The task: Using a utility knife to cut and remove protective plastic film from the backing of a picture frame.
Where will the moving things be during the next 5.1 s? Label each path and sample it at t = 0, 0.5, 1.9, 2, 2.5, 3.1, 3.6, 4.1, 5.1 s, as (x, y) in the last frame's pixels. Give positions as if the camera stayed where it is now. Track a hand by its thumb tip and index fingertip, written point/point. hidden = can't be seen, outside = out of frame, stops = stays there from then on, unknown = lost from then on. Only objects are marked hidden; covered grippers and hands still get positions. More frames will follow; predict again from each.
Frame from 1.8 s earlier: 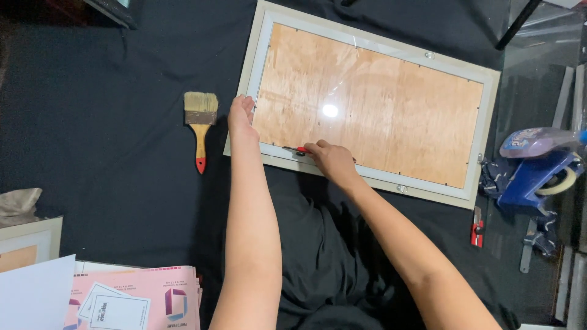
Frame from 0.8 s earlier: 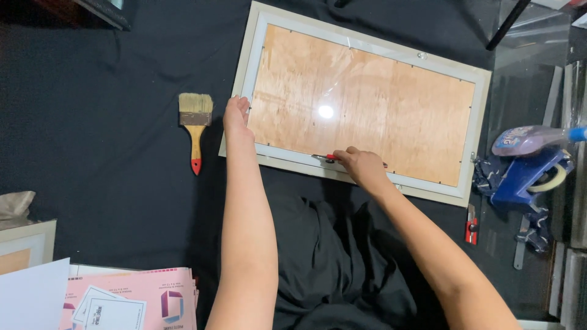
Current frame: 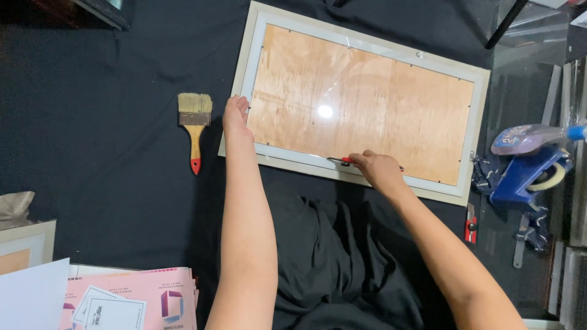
red utility knife with black knob: (365, 163) (355, 159) (352, 163) (358, 163) (378, 168) (364, 163) stops
left hand: (233, 92)/(240, 95) (232, 89)/(240, 92) (239, 93)/(240, 96) (246, 93)/(243, 95) (320, 147)/(302, 115) stops
right hand: (355, 164)/(352, 158) (346, 162)/(343, 154) (343, 162)/(338, 155) (349, 164)/(345, 155) (368, 170)/(364, 161) (361, 161)/(351, 158) (358, 162)/(352, 158) stops

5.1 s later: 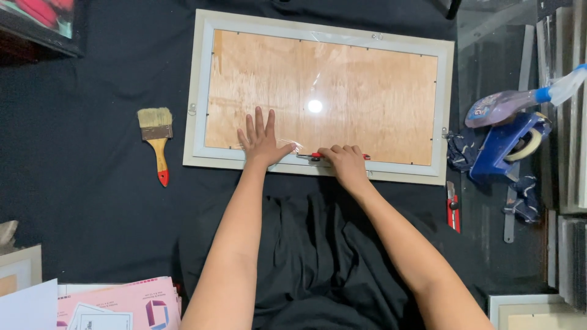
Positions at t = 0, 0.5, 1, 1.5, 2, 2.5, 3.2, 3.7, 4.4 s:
red utility knife with black knob: (334, 156) (337, 155) (337, 155) (350, 156) (345, 156) (357, 155) (369, 158) (387, 156) (394, 157)
right hand: (326, 157)/(320, 153) (328, 155)/(324, 152) (328, 156)/(323, 152) (339, 157)/(335, 153) (334, 158)/(330, 153) (345, 158)/(342, 154) (358, 160)/(354, 157) (378, 160)/(373, 155) (385, 161)/(379, 154)

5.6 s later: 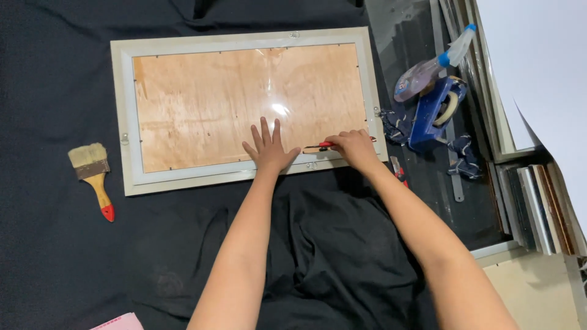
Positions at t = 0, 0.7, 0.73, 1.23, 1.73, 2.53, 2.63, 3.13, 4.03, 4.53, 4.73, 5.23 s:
red utility knife with black knob: (341, 143) (340, 145) (340, 145) (342, 145) (347, 145) (341, 147) (341, 147) (345, 148) (380, 144) (388, 143) (363, 146) (340, 148)
right hand: (331, 149)/(327, 143) (331, 151)/(328, 148) (331, 151)/(328, 148) (334, 152)/(331, 149) (337, 150)/(334, 147) (333, 152)/(329, 147) (333, 151)/(329, 147) (336, 152)/(333, 148) (370, 147)/(365, 145) (378, 143)/(371, 143) (356, 149)/(350, 146) (331, 152)/(326, 149)

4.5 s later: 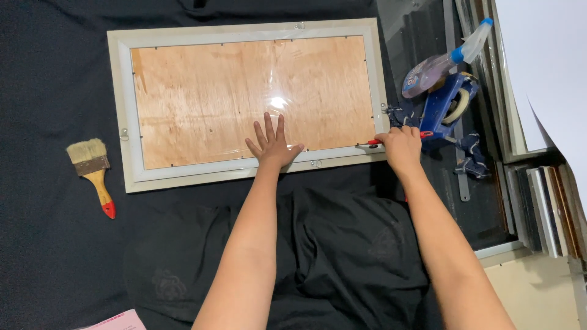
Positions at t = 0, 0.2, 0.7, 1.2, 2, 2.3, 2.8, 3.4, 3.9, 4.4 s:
red utility knife with black knob: (393, 139) (368, 142) (343, 144) (349, 143) (349, 142) (398, 134) (400, 139) (399, 137) (404, 138) (415, 137)
left hand: (300, 144)/(280, 117) (300, 143)/(280, 117) (300, 143)/(279, 118) (303, 144)/(280, 118) (306, 144)/(278, 117) (308, 148)/(279, 116) (310, 152)/(280, 115) stops
right hand: (383, 139)/(376, 139) (360, 145)/(354, 142) (334, 148)/(329, 145) (342, 147)/(336, 144) (342, 145)/(336, 143) (387, 137)/(382, 134) (391, 139)/(386, 138) (388, 137)/(383, 138) (394, 137)/(388, 140) (403, 132)/(403, 142)

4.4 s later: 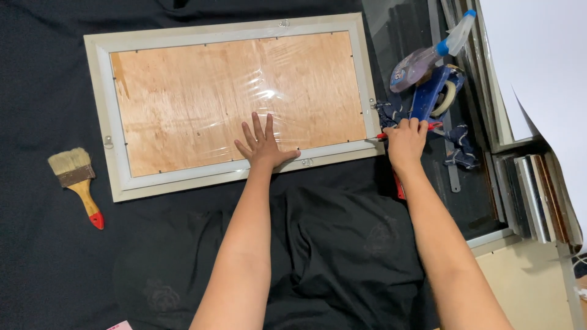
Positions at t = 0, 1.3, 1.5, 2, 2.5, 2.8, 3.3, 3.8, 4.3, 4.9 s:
red utility knife with black knob: (402, 132) (392, 134) (389, 135) (402, 134) (380, 136) (387, 135) (389, 133) (361, 106) (332, 155) (307, 161)
left hand: (300, 151)/(268, 116) (300, 152)/(268, 115) (299, 152)/(267, 116) (298, 152)/(267, 116) (295, 151)/(265, 116) (294, 150)/(265, 116) (282, 137)/(263, 117) (278, 127)/(262, 117) (218, 171)/(209, 163) (186, 175)/(177, 167)
right hand: (389, 127)/(390, 137) (384, 131)/(379, 136) (381, 134)/(375, 140) (390, 129)/(391, 142) (371, 137)/(365, 137) (379, 135)/(373, 136) (378, 131)/(375, 132) (359, 117)/(360, 105) (332, 164)/(334, 151) (308, 167)/(309, 156)

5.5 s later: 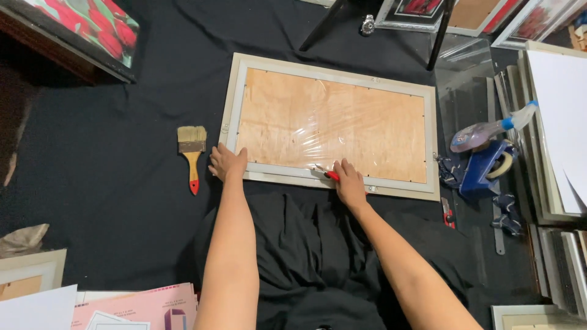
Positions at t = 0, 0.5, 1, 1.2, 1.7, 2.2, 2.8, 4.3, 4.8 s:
red utility knife with black knob: (338, 179) (336, 177) (316, 133) (290, 104) (279, 73) (272, 66) stops
left hand: (242, 148)/(219, 145) (242, 141)/(219, 140) (265, 132)/(241, 115) stops
right hand: (336, 180)/(335, 163) (337, 182)/(336, 162) (310, 135)/(315, 128) (286, 107)/(289, 101) (269, 73)/(266, 69) (262, 67)/(258, 64) stops

